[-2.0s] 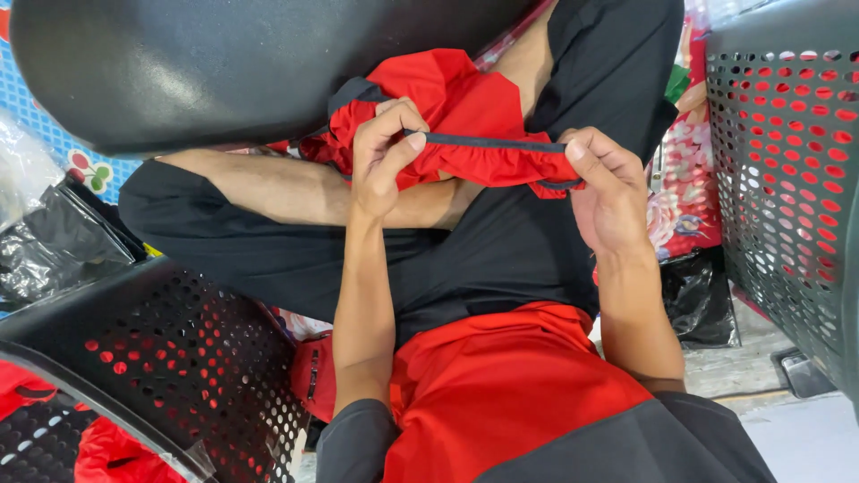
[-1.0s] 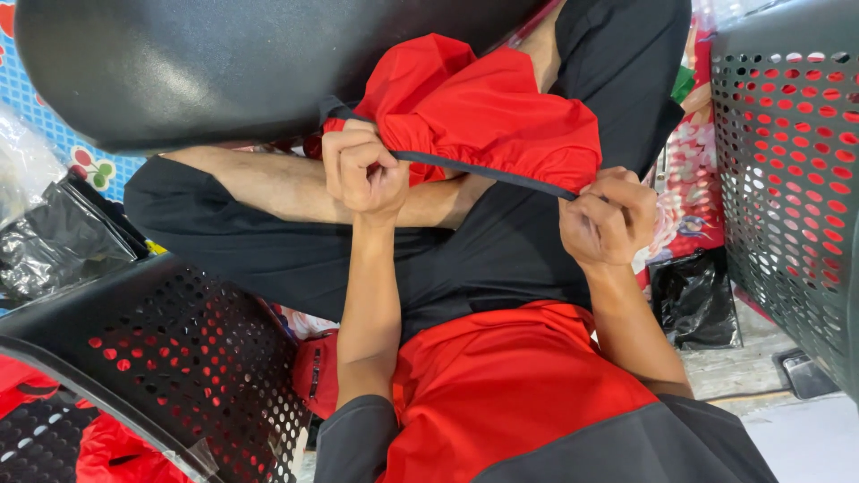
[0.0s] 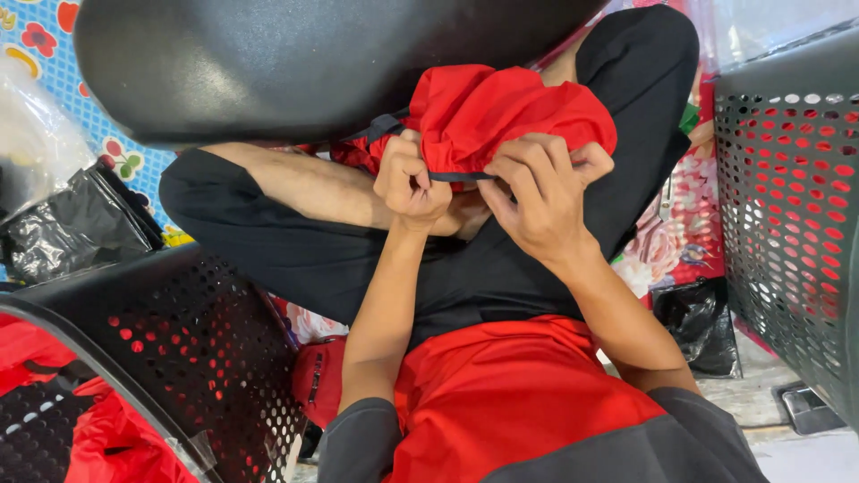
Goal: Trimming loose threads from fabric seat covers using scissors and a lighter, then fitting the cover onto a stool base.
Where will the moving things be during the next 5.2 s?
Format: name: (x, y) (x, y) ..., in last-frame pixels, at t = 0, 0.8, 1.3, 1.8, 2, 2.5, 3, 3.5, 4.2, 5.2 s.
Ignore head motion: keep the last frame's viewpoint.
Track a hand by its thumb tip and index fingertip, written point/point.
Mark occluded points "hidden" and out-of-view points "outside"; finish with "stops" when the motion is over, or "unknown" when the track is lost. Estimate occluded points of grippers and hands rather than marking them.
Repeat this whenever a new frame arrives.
red seat cover with dark elastic trim: (494, 118) (498, 118) (506, 113) (514, 131) (525, 128) stops
pink-handled scissors: (666, 215) (666, 215) (666, 215) (666, 215) (666, 215) (678, 243) (617, 268) (562, 251) (557, 245) (553, 246)
left hand: (420, 136)/(422, 183) (528, 168)/(504, 150) (502, 152)/(500, 145) (510, 161)/(508, 160) (524, 155)/(523, 155) (515, 160)/(519, 159) (521, 158)/(522, 156) (525, 163)/(525, 158) stops
right hand: (494, 153)/(488, 162) (539, 140)/(528, 177) (562, 138)/(529, 171) (660, 203)/(668, 211) (660, 263)/(665, 262) (638, 266)/(653, 264) (578, 332)/(585, 299) (549, 300)/(546, 305) (547, 293)/(547, 297) (558, 291)/(554, 297)

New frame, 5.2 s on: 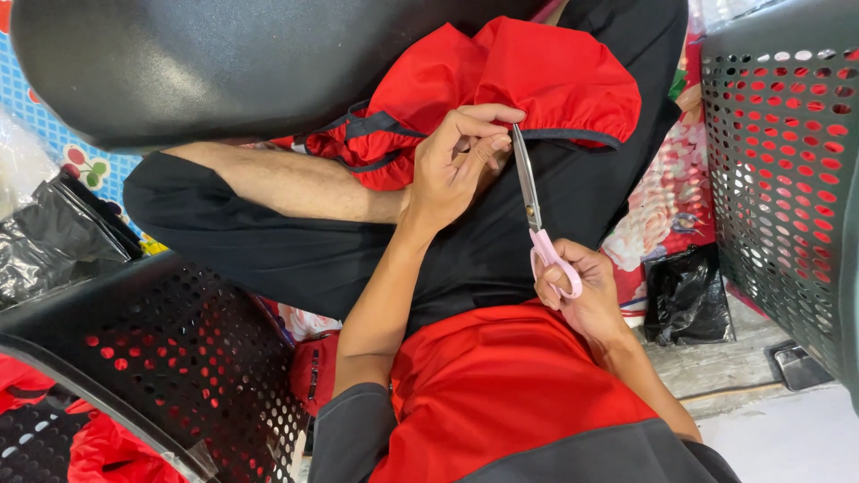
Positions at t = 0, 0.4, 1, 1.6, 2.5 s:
red seat cover with dark elastic trim: (497, 86) (495, 95) (495, 95) (495, 95) (530, 115)
pink-handled scissors: (536, 221) (579, 222) (664, 196) (693, 176) (693, 176)
left hand: (506, 131)/(506, 128) (470, 123)/(468, 120) (161, 298)/(164, 307) (282, 288)/(247, 270) (326, 219)/(309, 229)
right hand: (547, 266)/(544, 270) (569, 274)/(574, 267) (652, 228)/(657, 226) (689, 178)/(719, 177) (766, 95)/(821, 113)

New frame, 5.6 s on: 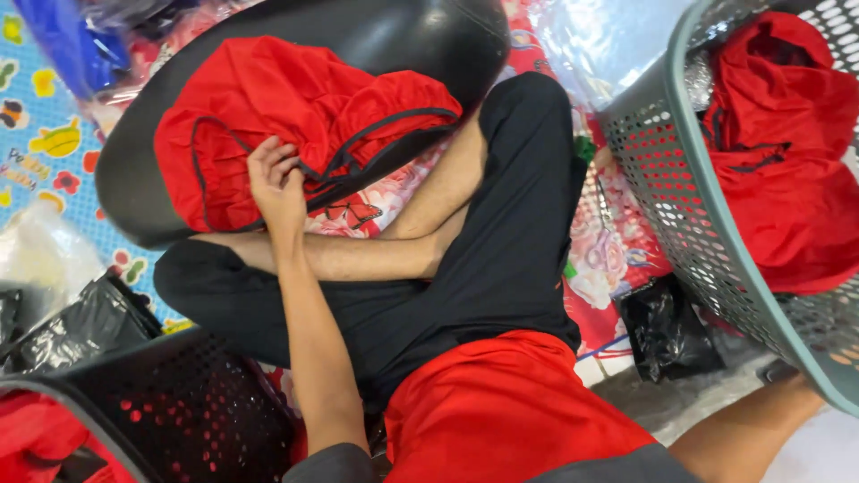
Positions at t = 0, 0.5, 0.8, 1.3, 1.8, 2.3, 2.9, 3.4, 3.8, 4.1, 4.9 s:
clear plastic water bottle with green label: hidden hidden hidden (536, 258) (455, 263) (442, 270) (444, 255) (442, 257) (452, 258) (430, 343) (364, 436)
green bottle cap: hidden hidden hidden (508, 236) (467, 249) (420, 263) (396, 253) (410, 257) (366, 230) (360, 176) (352, 173)
left hand: (300, 174)/(274, 140) (295, 175)/(268, 142) (284, 174)/(249, 143) (484, 277)/(478, 228) (416, 230)/(421, 254) (400, 283)/(411, 259) (407, 256)/(412, 244) (408, 271)/(418, 248) (381, 247)/(371, 224) (369, 182)/(365, 174) (362, 177)/(358, 175)

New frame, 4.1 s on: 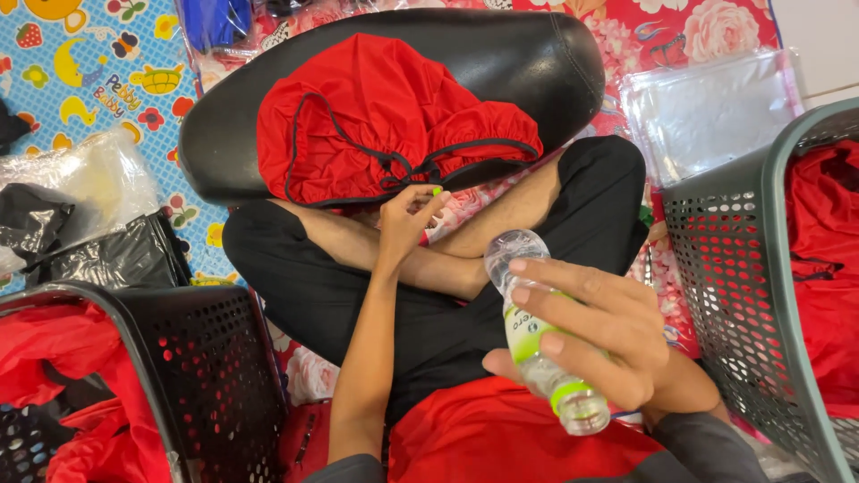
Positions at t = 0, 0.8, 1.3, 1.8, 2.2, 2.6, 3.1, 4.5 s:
clear plastic water bottle with green label: (540, 329) (591, 339) (625, 292) (656, 264) (674, 252) (661, 275) (554, 271) (622, 379)
green bottle cap: (436, 190) (427, 186) (428, 190) (425, 191) (425, 191) (441, 201) (493, 254) (642, 343)
left hand: (444, 199)/(439, 191) (436, 192)/(430, 190) (436, 197)/(430, 195) (433, 195)/(427, 196) (434, 196)/(428, 197) (445, 214)/(446, 200) (502, 286)/(498, 228) (638, 357)/(637, 333)
right hand: (490, 356)/(547, 340) (468, 409)/(587, 405) (498, 365)/(626, 403) (494, 330)/(659, 403) (508, 327)/(674, 399) (487, 345)/(678, 375) (514, 282)/(534, 232) (597, 408)/(599, 357)

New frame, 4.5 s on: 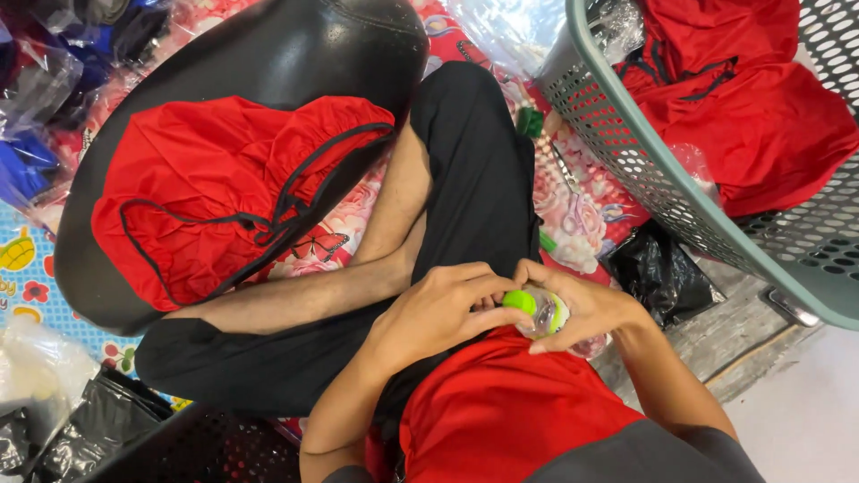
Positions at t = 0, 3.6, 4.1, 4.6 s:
red seat cover with dark elastic trim: (228, 188) (225, 184) (224, 188) (211, 196)
left hand: (518, 324)/(512, 296) (223, 225)/(229, 222) (224, 227)/(226, 224) (258, 225)/(228, 206)

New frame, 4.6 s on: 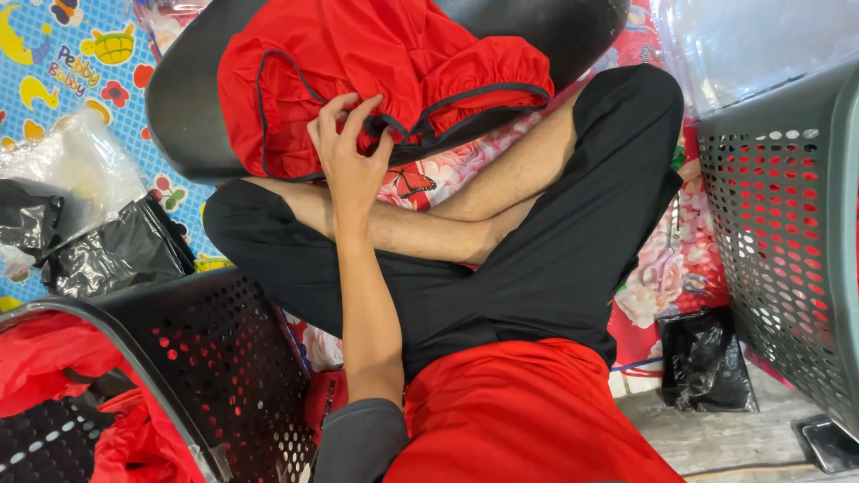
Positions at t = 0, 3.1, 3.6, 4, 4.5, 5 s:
red seat cover with dark elastic trim: (369, 78) (341, 27) (373, 28) (364, 40) (365, 43) (259, 43)
left hand: (390, 131)/(381, 98) (109, 170)/(84, 160) (182, 179)/(172, 180) (144, 191)/(163, 182) (160, 195)/(153, 187) (73, 167)/(80, 146)
right hand: (754, 251)/(791, 241) outside outside outside outside outside

